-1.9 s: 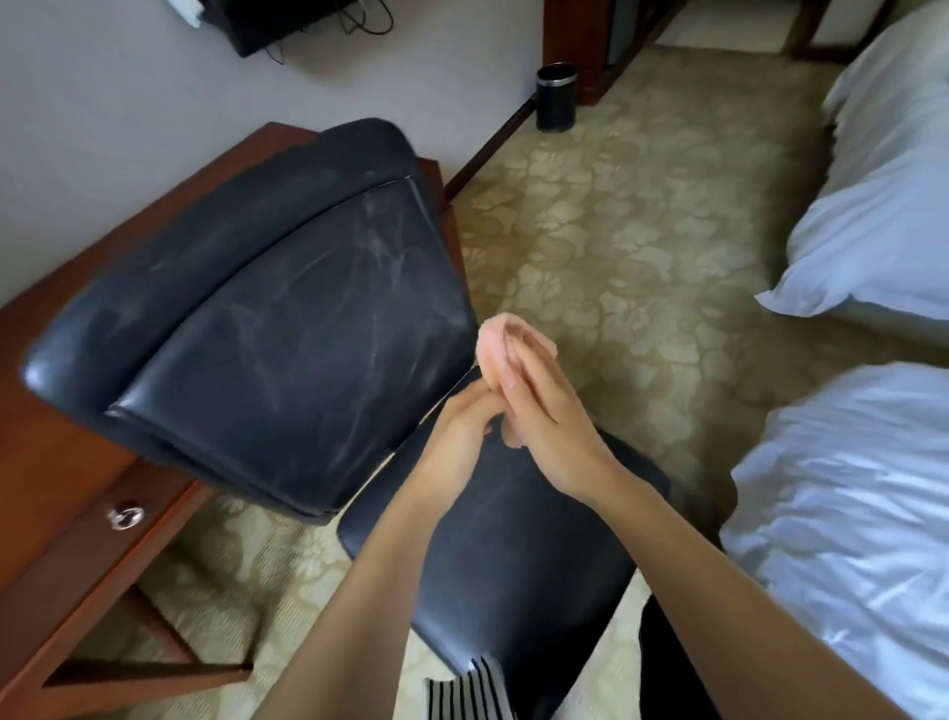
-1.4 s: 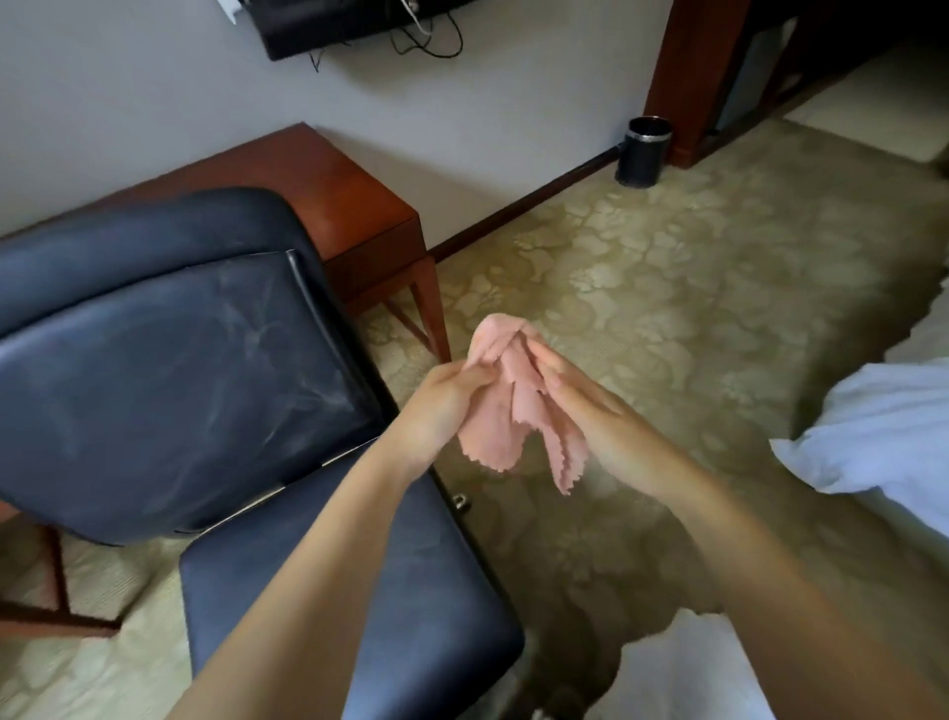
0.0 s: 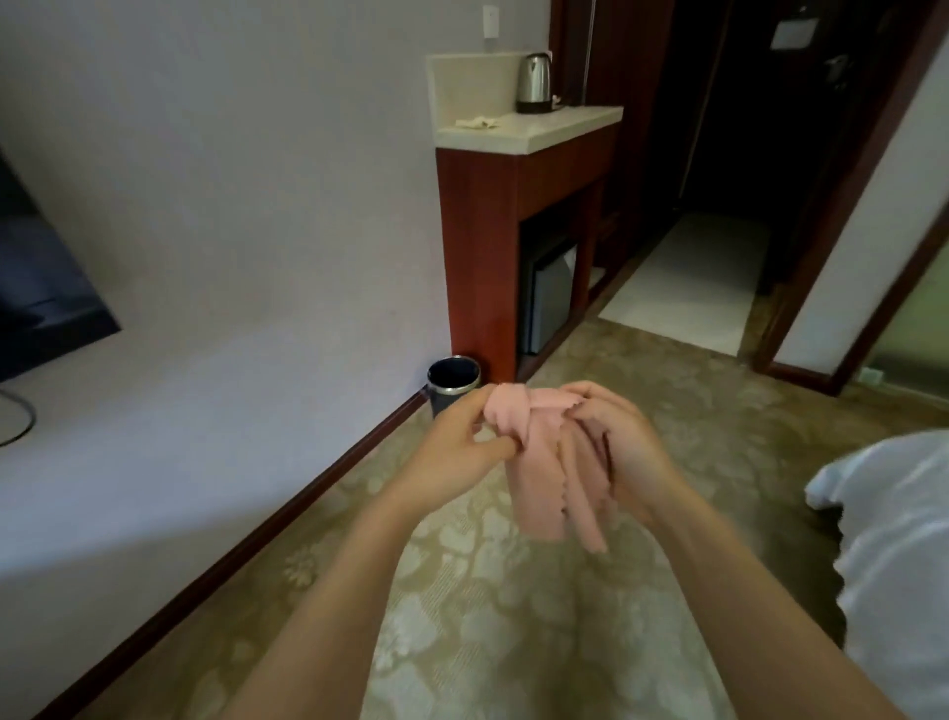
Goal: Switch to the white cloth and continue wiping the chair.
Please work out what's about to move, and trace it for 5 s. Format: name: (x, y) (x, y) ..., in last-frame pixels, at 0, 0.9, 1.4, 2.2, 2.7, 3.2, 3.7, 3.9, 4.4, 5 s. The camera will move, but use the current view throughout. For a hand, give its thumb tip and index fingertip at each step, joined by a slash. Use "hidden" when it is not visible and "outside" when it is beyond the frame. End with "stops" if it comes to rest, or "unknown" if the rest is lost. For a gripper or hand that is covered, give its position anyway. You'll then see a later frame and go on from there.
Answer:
pink cloth: (553, 457) (540, 126) (528, 112) (518, 96) (518, 96) hidden hidden hidden hidden hidden
white cloth: (476, 123) (476, 123) (476, 123) (480, 120) (445, 102) (394, 150) (321, 420) outside hidden hidden
left hand: (525, 425)/(537, 386) (524, 128)/(511, 125) (500, 105)/(500, 114) (468, 115)/(462, 110) (433, 83)/(426, 75) (358, 127)/(348, 117) (194, 435)/(193, 411) unknown
right hand: (565, 395)/(550, 393) (539, 119)/(547, 110) (518, 113)/(516, 108) (492, 93)/(490, 95) (442, 80)/(436, 90) (365, 133)/(364, 154) (178, 436)/(197, 497) unknown

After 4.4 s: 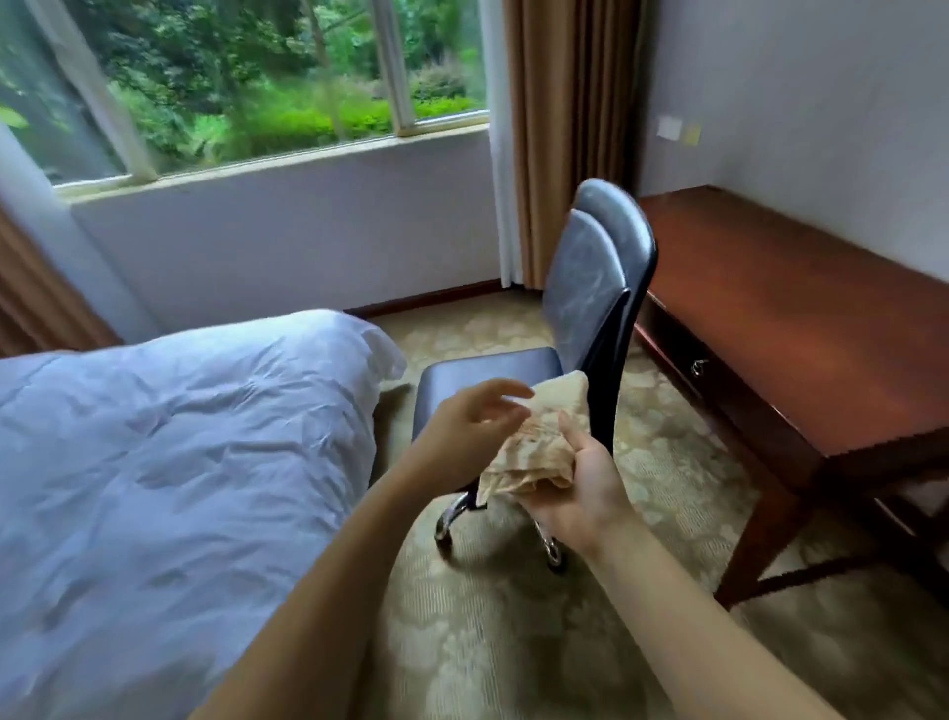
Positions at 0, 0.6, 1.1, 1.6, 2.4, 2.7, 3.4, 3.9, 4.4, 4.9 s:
white cloth: (538, 438) (548, 285) (576, 230) (573, 264) (604, 224) (582, 197) (653, 239) (612, 193) (595, 225) (611, 275)
left hand: (524, 415)/(539, 403) (505, 255)/(513, 251) (563, 205)/(576, 198) (585, 210)/(608, 182) (599, 177)/(613, 187) (594, 164)/(604, 182) (586, 165)/(601, 179) (595, 156)/(607, 178) (583, 184)/(609, 183) (594, 219)/(616, 191)
right hand: (554, 417)/(508, 419) (555, 276)/(551, 275) (566, 214)/(599, 227) (565, 243)/(584, 249) (594, 213)/(617, 208) (571, 193)/(589, 187) (645, 217)/(669, 211) (602, 187)/(621, 179) (582, 240)/(589, 210) (603, 270)/(615, 253)

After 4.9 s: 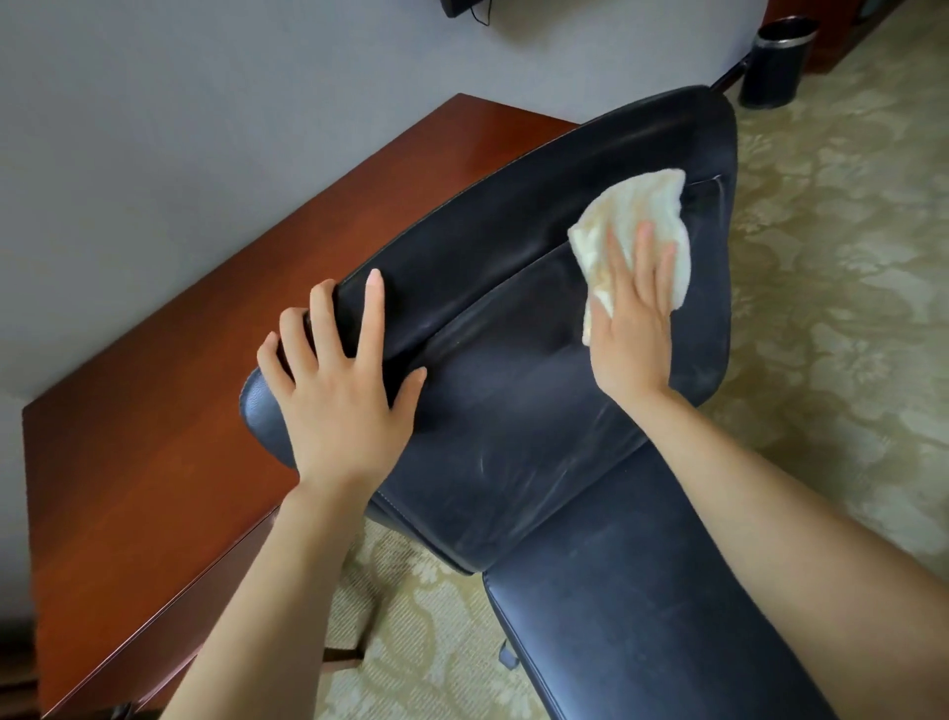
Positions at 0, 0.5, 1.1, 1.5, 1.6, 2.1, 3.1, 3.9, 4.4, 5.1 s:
white cloth: (632, 249) (531, 343) (543, 340) (702, 260) (705, 301) (667, 421) (578, 474) (484, 462) (544, 523) (479, 493)
left hand: (412, 361)/(363, 282) (390, 343)/(359, 274) (416, 336)/(365, 274) (424, 331)/(366, 272) (423, 331)/(366, 271) (433, 338)/(367, 271) (452, 349)/(374, 270) (456, 429)/(456, 362) (417, 430)/(446, 356) (408, 437)/(435, 348)
right hand: (601, 284)/(612, 224) (477, 386)/(494, 327) (550, 380)/(528, 325) (674, 268)/(718, 255) (683, 293)/(725, 290) (647, 417)/(648, 424) (541, 467)/(556, 456) (458, 505)/(459, 465) (528, 517)/(528, 507) unknown

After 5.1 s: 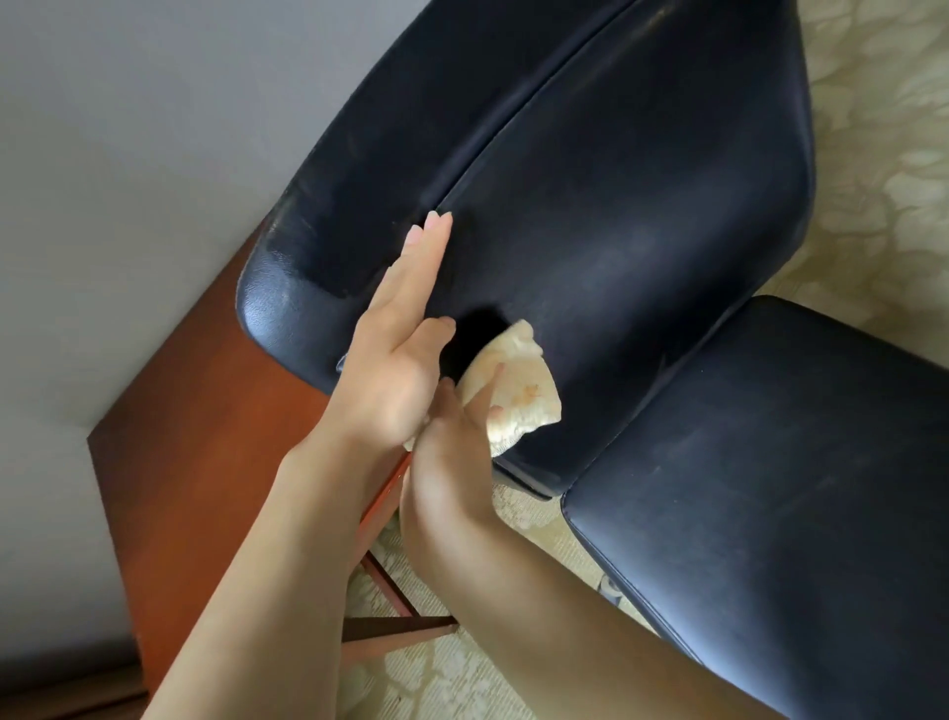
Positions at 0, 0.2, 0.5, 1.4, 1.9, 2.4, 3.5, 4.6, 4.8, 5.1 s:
white cloth: (538, 407) (507, 396) (575, 423) (826, 191) (748, 312) (620, 441) (663, 403) (684, 429) (632, 512) (651, 460)
left hand: (434, 326)/(443, 216) (438, 324)/(451, 221) (487, 316)/(472, 235) (675, 325)/(707, 265) (711, 293)/(728, 243) (708, 299)/(724, 251) (675, 387)/(675, 337) (684, 586)/(618, 566) (688, 593)/(618, 576) (687, 589)/(618, 575)

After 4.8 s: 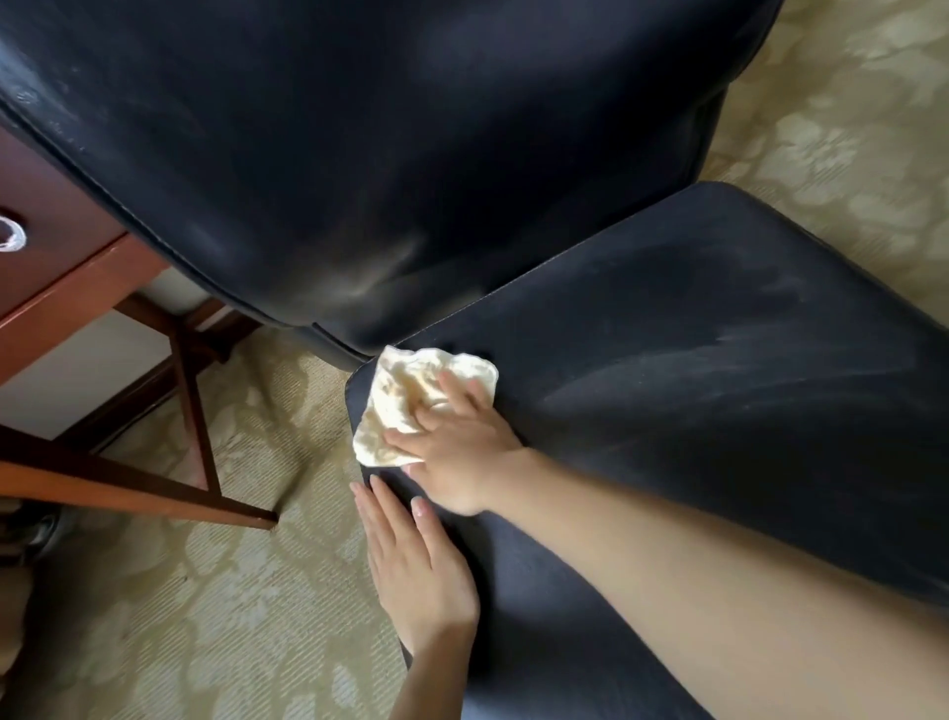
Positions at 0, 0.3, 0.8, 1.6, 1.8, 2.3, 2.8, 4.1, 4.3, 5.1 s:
white cloth: (420, 401) (475, 344) (652, 236) (561, 395) (720, 309) (767, 308) (549, 516) (850, 432) (744, 521) (665, 591)
left hand: (413, 511)/(361, 475) (419, 508)/(363, 475) (434, 502)/(366, 467) (432, 497)/(371, 478) (425, 496)/(372, 474) (428, 488)/(372, 473) (432, 561)/(402, 528) (649, 521)/(627, 469) (564, 586)/(554, 521) (615, 709)/(572, 622)
right hand: (406, 448)/(387, 415) (474, 379)/(445, 359) (624, 274)/(612, 245) (587, 428)/(558, 398) (733, 354)/(704, 324) (697, 345)/(681, 295) (502, 597)/(470, 552) (814, 480)/(773, 427) (710, 586)/(669, 522) (665, 691)/(619, 618)

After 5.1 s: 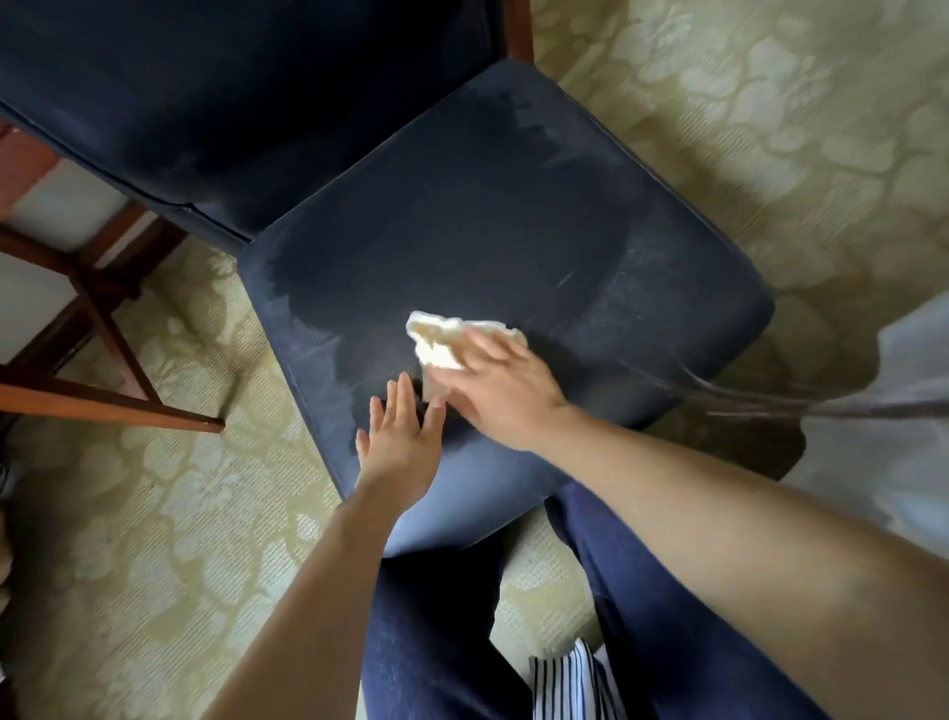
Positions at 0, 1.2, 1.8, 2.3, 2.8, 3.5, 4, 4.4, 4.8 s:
white cloth: (457, 343) (430, 412) (300, 328) (263, 268) (342, 397) (520, 384) (671, 294) (567, 126) (504, 68)
left hand: (423, 406)/(407, 377) (382, 432)/(370, 405) (312, 415)/(328, 445) (337, 419)/(325, 466) (317, 444)/(328, 435) (420, 393)/(404, 374) (545, 268)/(511, 245) (500, 164)/(468, 136) (475, 152)/(454, 128)
right hand: (452, 391)/(436, 369) (408, 468)/(394, 440) (296, 350)/(281, 344) (254, 300)/(258, 288) (356, 435)/(335, 439) (526, 430)/(493, 388) (645, 322)/(631, 290) (556, 137)/(540, 115) (490, 81)/(475, 62)

